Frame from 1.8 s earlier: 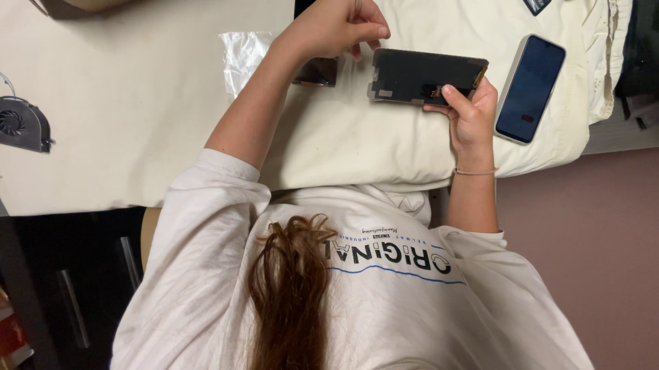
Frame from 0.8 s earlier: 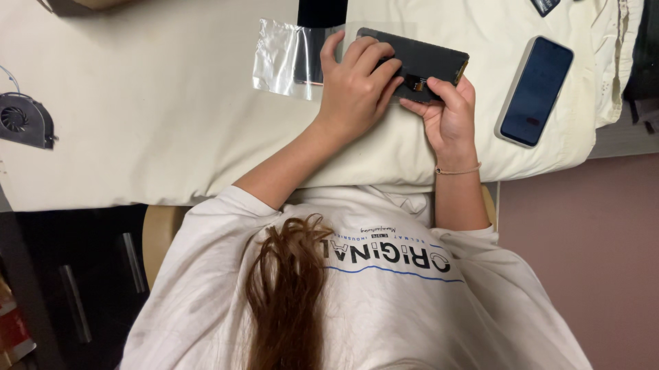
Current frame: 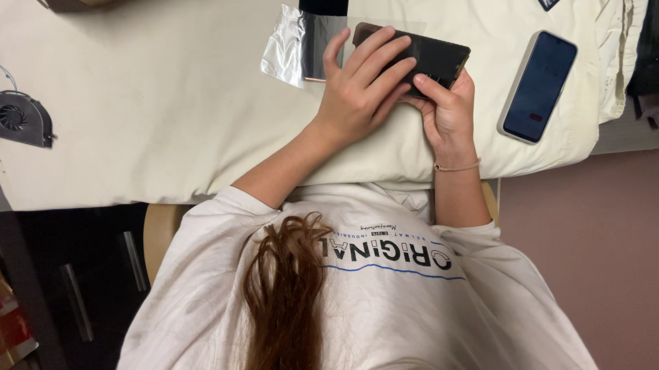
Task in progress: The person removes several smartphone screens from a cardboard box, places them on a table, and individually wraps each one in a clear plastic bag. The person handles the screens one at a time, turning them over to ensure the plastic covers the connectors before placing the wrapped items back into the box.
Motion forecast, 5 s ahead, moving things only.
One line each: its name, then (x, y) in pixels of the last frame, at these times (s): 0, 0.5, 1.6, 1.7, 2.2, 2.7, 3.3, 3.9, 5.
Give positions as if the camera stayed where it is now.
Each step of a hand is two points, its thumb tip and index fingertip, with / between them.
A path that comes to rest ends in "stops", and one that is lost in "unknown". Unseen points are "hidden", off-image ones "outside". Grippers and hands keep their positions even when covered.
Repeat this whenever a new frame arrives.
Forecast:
black-backed phone screen: (409, 62) (414, 53) (371, 73) (370, 72) (363, 74) (366, 71) (377, 63) (376, 66) (369, 68)
clear plastic bag: (338, 51) (363, 46) (351, 59) (351, 59) (355, 59) (360, 58) (366, 52) (377, 55) (378, 57)
left hand: (409, 84)/(409, 72) (314, 18)/(389, 30) (294, 10)/(377, 17) (292, 12)/(376, 17) (302, 7)/(389, 19) (303, 6)/(390, 30) (296, 12)/(380, 31) (304, 15)/(392, 34) (318, 18)/(396, 37)
right hand: (416, 77)/(427, 55) (423, 68)/(435, 46) (426, 80)/(409, 64) (427, 81)/(409, 65) (418, 85)/(405, 69) (423, 80)/(422, 61) (432, 76)/(434, 56) (433, 76)/(433, 59) (423, 78)/(427, 63)

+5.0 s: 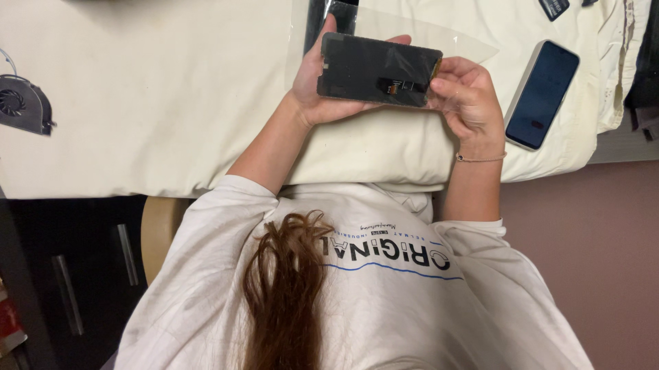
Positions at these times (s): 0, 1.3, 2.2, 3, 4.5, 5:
black-backed phone screen: (379, 70) (383, 75) (375, 75) (368, 77) (378, 56) (377, 68)
clear plastic bag: (389, 60) (402, 65) (395, 66) (389, 66) (387, 54) (396, 55)
left hand: (332, 17)/(408, 41) (320, 19)/(398, 35) (319, 17)/(399, 33) (322, 18)/(401, 33) (360, 50)/(357, 40) (365, 54)/(366, 50)

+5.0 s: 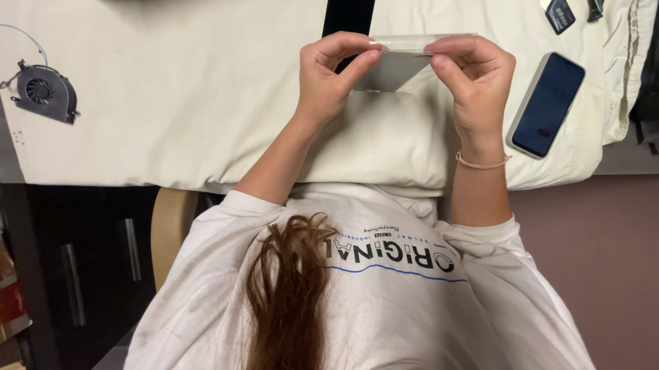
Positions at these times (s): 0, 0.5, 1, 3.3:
black-backed phone screen: (388, 68) (390, 72) (390, 67) (404, 43)
clear plastic bag: (407, 57) (408, 59) (406, 69) (404, 36)
left hand: (377, 54)/(378, 50) (376, 51)/(364, 12) (376, 57)/(371, 55) unknown
right hand: (433, 52)/(434, 49) (443, 44)/(482, 11) (455, 26)/(455, 21) outside

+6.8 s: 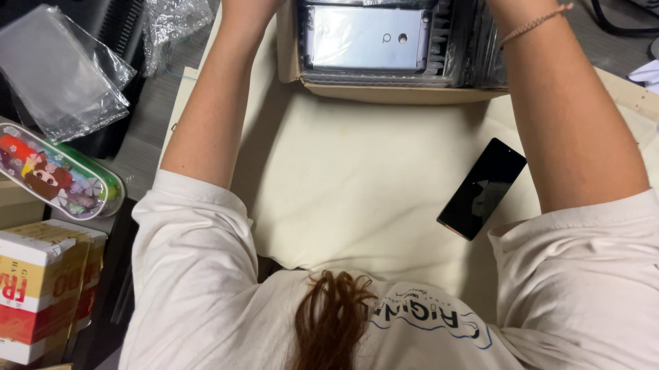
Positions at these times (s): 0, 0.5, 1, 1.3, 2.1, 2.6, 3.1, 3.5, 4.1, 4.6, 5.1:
silver-backed phone screen with orange connector: (482, 188) (482, 188) (482, 188) (482, 188) (482, 188) (482, 188) (482, 188) (482, 188) (473, 193) (484, 189) outside
clear plastic bag: hidden (560, 126) (560, 126) (565, 134) (624, 349) (490, 258) (493, 299) (483, 295) (461, 290) (456, 284) (476, 265)
right hand: (402, 17)/(412, 2) (482, 183)/(485, 180) (627, 159)/(639, 172) (651, 166)/(655, 172) outside (578, 288)/(588, 294) (582, 277)/(601, 263) (573, 276)/(580, 258) (474, 196)/(510, 160) (512, 172)/(516, 154) outside

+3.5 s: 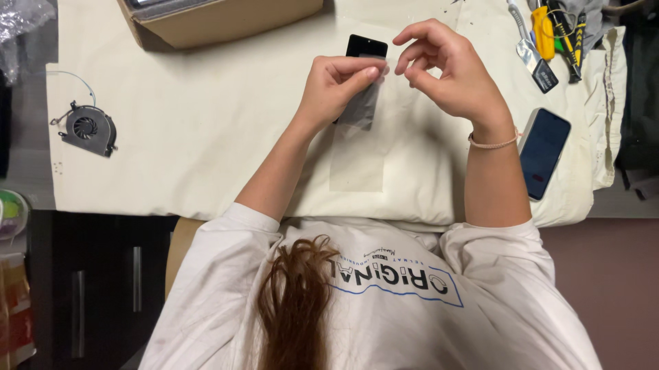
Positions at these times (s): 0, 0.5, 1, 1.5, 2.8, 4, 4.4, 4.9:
silver-backed phone screen with orange connector: (361, 82) (359, 84) (361, 71) (470, 4) (460, 45) (454, 47) (453, 55) (439, 75)
clear plastic bag: (359, 128) (349, 140) (344, 137) (350, 111) (351, 115) (360, 119) (357, 117) (368, 106)
left hand: (376, 72)/(384, 62) (356, 108)/(359, 102) (346, 89)/(351, 89) (335, 5)/(351, 10) (344, 51)/(334, 47) (392, 55)/(402, 46) (393, 47)/(402, 46) (398, 48)/(394, 65)
right hand: (405, 68)/(399, 46) (357, 82)/(373, 40) (372, 43)/(367, 26) (498, 6)/(511, 8) (495, 57)/(509, 40) (509, 20)/(531, 21) (509, 27)/(536, 25) (469, 71)/(470, 54)

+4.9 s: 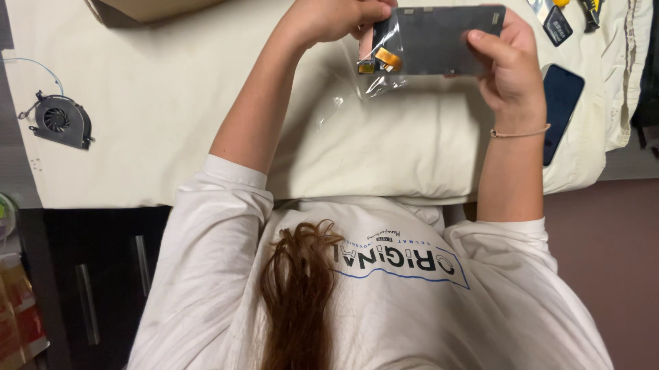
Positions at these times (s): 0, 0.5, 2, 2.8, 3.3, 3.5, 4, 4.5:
silver-backed phone screen with orange connector: (432, 41) (415, 59) (441, 53) (534, 73) (488, 60) (497, 53) (499, 48) (493, 48)
clear plastic bag: (355, 82) hidden hidden (365, 74) (338, 62) (337, 67) (334, 63) (331, 63)
right hand: (467, 35)/(467, 13) (455, 52)/(431, 50) (477, 51)/(466, 43) (577, 87)/(570, 82) (534, 64)/(538, 52) (545, 57)/(552, 44) (546, 49)/(549, 40) (538, 53)/(544, 40)

